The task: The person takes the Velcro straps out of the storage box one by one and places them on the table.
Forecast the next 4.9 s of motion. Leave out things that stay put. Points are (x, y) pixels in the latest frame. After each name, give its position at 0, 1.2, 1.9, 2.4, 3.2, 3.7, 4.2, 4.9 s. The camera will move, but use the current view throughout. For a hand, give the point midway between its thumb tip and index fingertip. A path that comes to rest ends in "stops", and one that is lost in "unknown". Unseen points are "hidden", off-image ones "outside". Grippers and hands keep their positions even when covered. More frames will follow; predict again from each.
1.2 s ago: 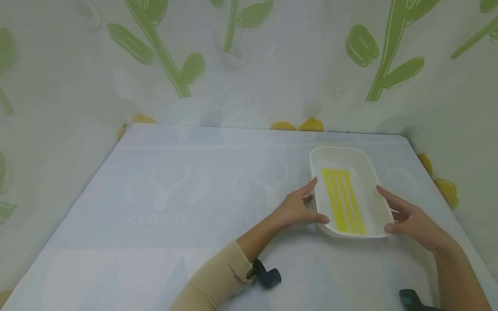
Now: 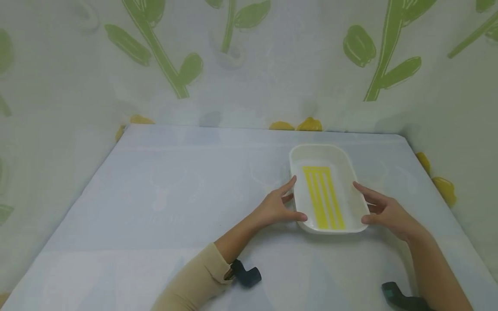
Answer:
white plastic storage box: (328, 188) (307, 187) (295, 190) (287, 191) (281, 192) stops
left hand: (300, 196) (278, 197) (265, 199) (257, 202) (250, 202) (244, 186) (256, 159) (289, 157)
right hand: (355, 201) (333, 200) (320, 202) (313, 204) (308, 205) stops

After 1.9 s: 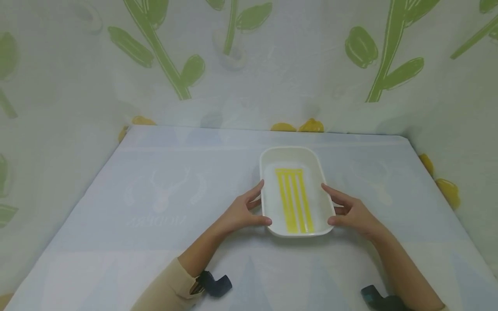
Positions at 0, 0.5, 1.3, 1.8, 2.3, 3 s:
white plastic storage box: (296, 191) (288, 193) (282, 194) stops
left hand: (266, 200) (258, 203) (251, 203) (245, 187) (257, 160) (290, 158)
right hand: (322, 203) (314, 205) (309, 206) stops

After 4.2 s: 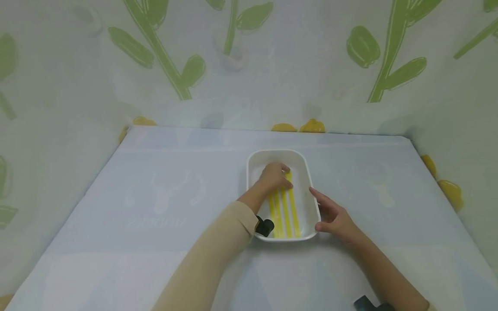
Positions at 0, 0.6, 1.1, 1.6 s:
yellow Velcro strap: (293, 205) (293, 202) (294, 200) (298, 194)
left hand: (290, 179) (291, 177) (298, 169) (303, 162)

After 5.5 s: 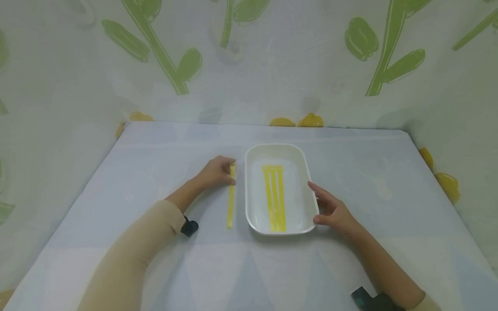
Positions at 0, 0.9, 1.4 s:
left hand: (234, 172) (238, 164) (247, 143)

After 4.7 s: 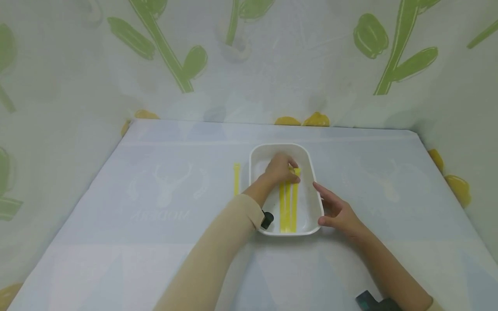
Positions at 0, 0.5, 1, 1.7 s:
yellow Velcro strap: (295, 200) (303, 195) (301, 185) (297, 165)
left hand: (298, 175) (304, 167) (302, 153) (295, 140)

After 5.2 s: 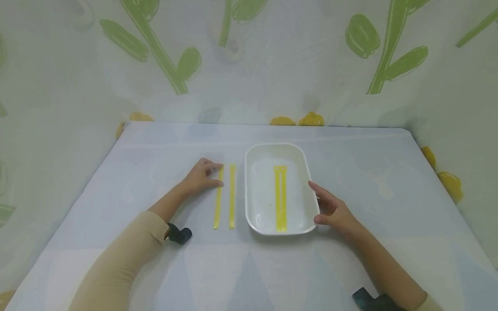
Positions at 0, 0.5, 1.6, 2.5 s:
yellow Velcro strap: (219, 197) (222, 198) (221, 208) (221, 208)
left hand: (221, 175) (224, 176) (240, 158) (279, 152)

